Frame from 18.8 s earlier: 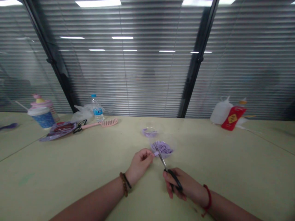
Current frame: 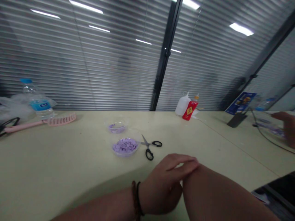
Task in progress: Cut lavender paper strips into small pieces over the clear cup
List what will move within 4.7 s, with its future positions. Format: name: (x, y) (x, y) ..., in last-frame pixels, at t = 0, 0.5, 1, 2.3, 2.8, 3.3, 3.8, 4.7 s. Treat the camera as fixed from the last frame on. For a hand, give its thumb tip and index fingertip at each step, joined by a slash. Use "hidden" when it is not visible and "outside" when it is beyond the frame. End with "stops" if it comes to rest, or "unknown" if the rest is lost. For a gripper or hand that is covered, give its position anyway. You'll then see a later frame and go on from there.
long lavender paper strip: hidden hidden hidden (123, 159) (124, 172) (131, 167) (126, 174) (131, 187)
left hand: (180, 183)/(202, 169) (139, 133)/(150, 136) (121, 128)/(123, 129) (128, 160)/(123, 154) (125, 173)/(124, 172) (123, 169)/(120, 171) (125, 172)/(122, 172) (123, 182)/(125, 177)

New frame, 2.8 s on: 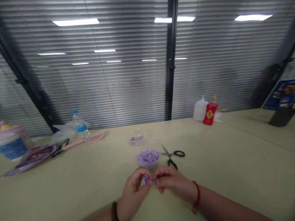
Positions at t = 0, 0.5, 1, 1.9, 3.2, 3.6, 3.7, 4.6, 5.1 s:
long lavender paper strip: (151, 180) (156, 175) (153, 182) (159, 195) (156, 202) (156, 195) (155, 196) (140, 206) (139, 199)
left hand: (152, 180)/(151, 179) (149, 177)/(147, 178) (152, 179)/(149, 180) (152, 189)/(153, 184) (157, 210)/(153, 219) (154, 214)/outside (153, 220)/outside (150, 175)/(148, 186) (144, 168)/(146, 176)
right hand: (155, 184)/(154, 181) (170, 157)/(170, 159) (155, 185)/(156, 181) (166, 184)/(165, 183) (161, 188)/(162, 186) (165, 171)/(164, 173) (164, 171)/(164, 173) (169, 163)/(172, 161) (172, 158)/(177, 157)

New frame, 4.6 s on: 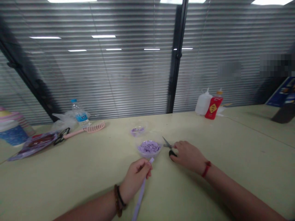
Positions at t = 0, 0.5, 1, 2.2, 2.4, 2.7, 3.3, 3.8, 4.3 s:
black-handled scissors: (172, 149) (173, 144) (176, 142) (158, 173) (158, 172) (158, 172) (160, 160) (161, 161) (160, 167)
long lavender paper strip: (142, 191) (141, 185) (142, 186) (140, 188) (140, 188) (140, 188) (136, 185) (134, 188) (135, 190)
left hand: (152, 163)/(150, 174) (146, 157)/(148, 165) (146, 157)/(148, 163) (148, 161)/(146, 171) (147, 162)/(145, 171) (148, 161)/(146, 171) (146, 157)/(146, 166) (145, 156)/(144, 163) (146, 159)/(146, 164)
right hand: (171, 153)/(174, 151) (174, 149)/(178, 148) (177, 143)/(182, 150) (160, 176)/(163, 187) (160, 174)/(163, 187) (160, 174)/(163, 187) (161, 159)/(162, 174) (161, 160)/(163, 176) (159, 168)/(165, 180)

